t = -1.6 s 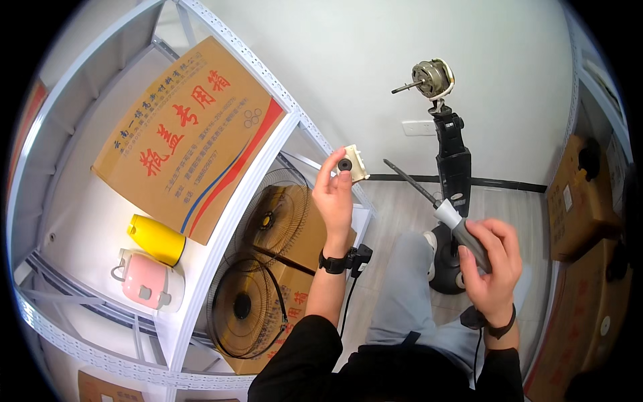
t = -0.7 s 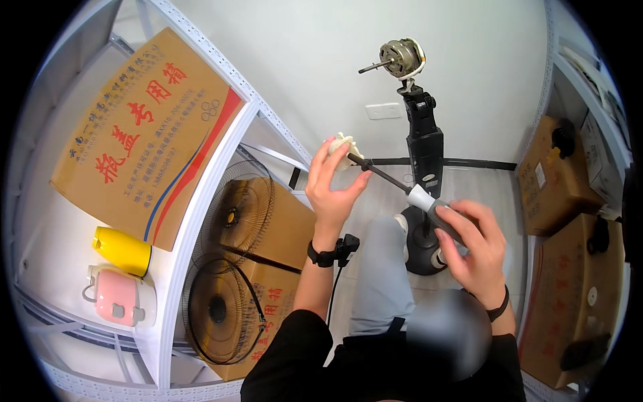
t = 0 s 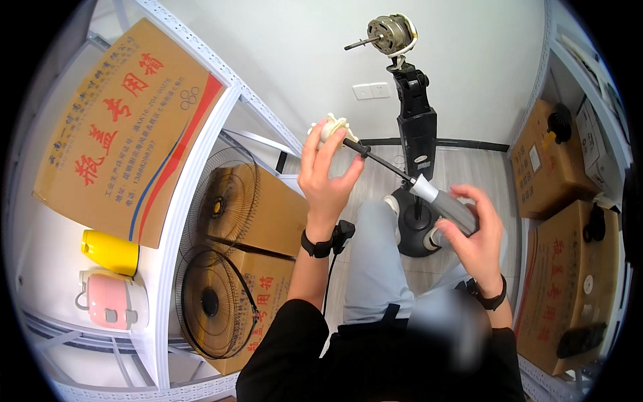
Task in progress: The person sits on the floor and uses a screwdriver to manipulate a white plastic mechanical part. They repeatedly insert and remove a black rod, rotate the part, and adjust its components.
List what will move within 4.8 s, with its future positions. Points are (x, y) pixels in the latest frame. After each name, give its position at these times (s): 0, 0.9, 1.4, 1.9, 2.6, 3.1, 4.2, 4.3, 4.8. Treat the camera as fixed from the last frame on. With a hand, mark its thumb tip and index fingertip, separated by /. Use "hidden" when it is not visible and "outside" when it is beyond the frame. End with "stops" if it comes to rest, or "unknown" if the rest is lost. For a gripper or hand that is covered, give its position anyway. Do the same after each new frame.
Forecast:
grey-handled screwdriver: (424, 189) (422, 193) (422, 194) (423, 193) (416, 208) (416, 211) (420, 207) stops
white plastic gearbox with black rod: (335, 132) (337, 138) (336, 140) (337, 140) (340, 136) (347, 136) (351, 150) stops
left hand: (355, 154)/(341, 129) (341, 149)/(335, 131) (339, 152)/(335, 134) (340, 152)/(335, 133) (342, 146)/(341, 130) (347, 144)/(350, 130) (353, 159)/(339, 143) (352, 159)/(338, 143) (351, 163)/(339, 152)
right hand: (447, 217)/(454, 193) (441, 213)/(443, 195) (440, 208)/(442, 188) (444, 207)/(447, 193) (437, 212)/(417, 216) (429, 213)/(419, 212) (429, 221)/(429, 212) (432, 222)/(425, 215) (438, 219)/(433, 210)

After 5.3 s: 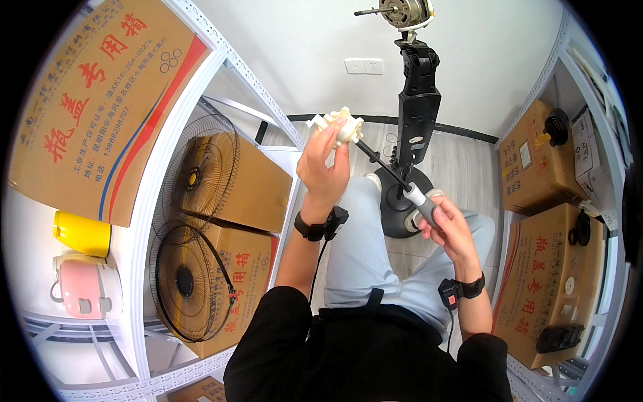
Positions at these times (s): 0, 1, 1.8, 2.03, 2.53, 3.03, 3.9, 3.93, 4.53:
grey-handled screwdriver: (415, 195) (415, 208) (419, 188) (420, 188) (417, 188) (417, 192) (409, 197) (407, 196) (459, 191)
white plastic gearbox with black rod: (343, 127) (388, 175) (348, 128) (349, 128) (350, 130) (355, 134) (362, 151) stops
left hand: (344, 139)/(330, 127) (394, 198)/(394, 200) (350, 141)/(343, 123) (351, 139)/(336, 122) (353, 142)/(354, 124) (352, 147)/(369, 135) (365, 161)/(371, 153) (363, 159)/(370, 152) (356, 143)/(362, 138)
right hand: (435, 205)/(425, 205) (424, 191)/(410, 198) (436, 208)/(435, 192) (439, 203)/(440, 190) (438, 200)/(432, 192) (434, 205)/(427, 199) (428, 210)/(418, 202) (427, 209)/(417, 202) (438, 200)/(441, 187)

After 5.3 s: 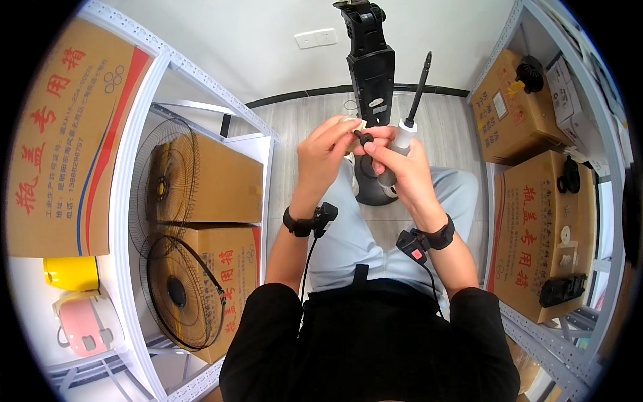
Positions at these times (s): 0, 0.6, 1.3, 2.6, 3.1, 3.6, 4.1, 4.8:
grey-handled screwdriver: (405, 134) (408, 129) (427, 127) (526, 189) (476, 129) (445, 121) (396, 105) (333, 105)
white plastic gearbox with black rod: (354, 129) (357, 130) (373, 126) (404, 125) (312, 143) (226, 267) (232, 388) (262, 379)
left hand: (350, 135)/(354, 119) (360, 135)/(351, 112) (363, 125)/(364, 110) (397, 122)/(402, 114) (300, 150)/(302, 132) (218, 279)/(212, 261) (232, 398)/(218, 386) (262, 391)/(250, 380)
right hand: (370, 145)/(364, 133) (378, 139)/(372, 129) (403, 134)/(402, 124) (524, 200)/(527, 193) (483, 142)/(466, 128) (452, 136)/(435, 120) (404, 118)/(386, 106) (348, 114)/(334, 111)

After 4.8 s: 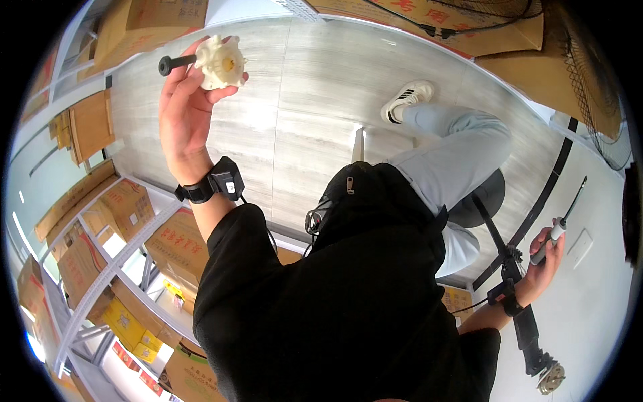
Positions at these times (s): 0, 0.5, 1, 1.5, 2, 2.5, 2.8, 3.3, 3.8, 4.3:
grey-handled screwdriver: (558, 230) (546, 185) (515, 118) (535, 94) (415, 60) (215, 147) (174, 121) (150, 139) (194, 177) (228, 234)
white plastic gearbox with black rod: (220, 62) (161, 78) (151, 148) (144, 218) (186, 288) (175, 266) (135, 231) (131, 168) (167, 176) (197, 207)
left hand: (195, 74)/(208, 43) (143, 95)/(149, 68) (142, 166)/(144, 146) (141, 243)/(137, 221) (183, 307)/(177, 285) (170, 279)/(171, 262) (129, 243)/(133, 224) (121, 170)/(136, 151) (156, 170)/(168, 159) (191, 203)/(208, 200)
right hand: (548, 243)/(552, 220) (539, 200)/(542, 175) (515, 140)/(513, 110) (545, 120)/(529, 89) (439, 89)/(414, 67) (215, 157)/(221, 143) (173, 137)/(183, 118) (148, 153)/(156, 136) (186, 188)/(194, 173) (216, 236)/(225, 230)

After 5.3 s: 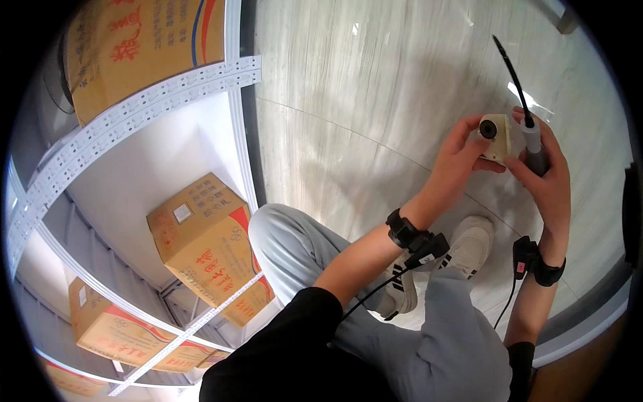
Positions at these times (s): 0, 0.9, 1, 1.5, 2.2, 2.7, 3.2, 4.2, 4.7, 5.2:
grey-handled screwdriver: (532, 137) (447, 89) (416, 77) (362, 69) (364, 66) (413, 15) (453, 67) hidden hidden hidden
white plastic gearbox with black rod: (494, 139) (426, 104) (399, 95) (352, 83) (353, 83) (392, 36) (429, 79) hidden hidden hidden
left hand: (486, 135)/(493, 120) (303, 108)/(303, 106) (281, 124)/(276, 125) (261, 122)/(258, 125) (296, 81)/(294, 72) (282, 34)/(280, 34) (278, 21)/(274, 27) outside unknown
right hand: (514, 157)/(523, 118) (432, 126)/(443, 84) (406, 114)/(411, 72) (355, 99)/(355, 66) (356, 99)/(358, 65) (394, 63)/(401, 19) (427, 103)/(437, 59) unknown

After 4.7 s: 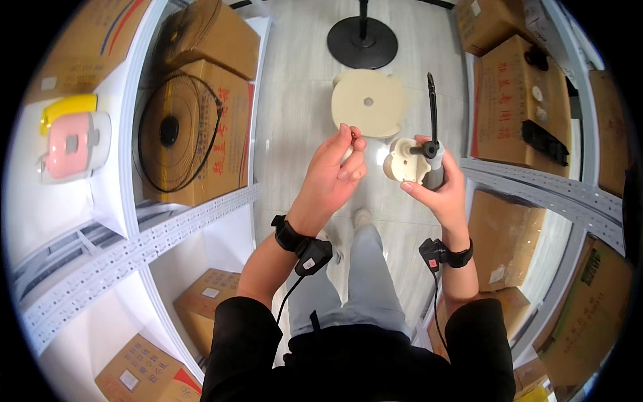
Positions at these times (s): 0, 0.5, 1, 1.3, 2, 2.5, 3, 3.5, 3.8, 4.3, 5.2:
grey-handled screwdriver: (435, 156) (433, 9) outside outside (430, 5) (440, 4) (441, 13) (437, 15) (447, 18) (547, 96) (556, 110)
white plastic gearbox with black rod: (406, 162) (403, 13) outside outside (416, 7) (425, 8) (427, 17) (423, 19) (431, 20) (441, 23) (462, 29)
left hand: (336, 125)/(353, 134) (351, 5)/outside outside outside (399, 2)/(405, 5) (407, 2)/(413, 6) (410, 10)/(416, 15) (407, 13)/(412, 16) (416, 15)/(424, 17) (431, 14)/(445, 20) (449, 18)/(455, 21)
right hand: (402, 184)/(416, 143) (398, 25)/(413, 4) outside outside (415, 11)/(422, 2) (427, 13)/(433, 3) (427, 20)/(433, 11) (423, 22)/(429, 16) (440, 21)/(445, 16) (544, 93)/(541, 97) (549, 111)/(556, 115)

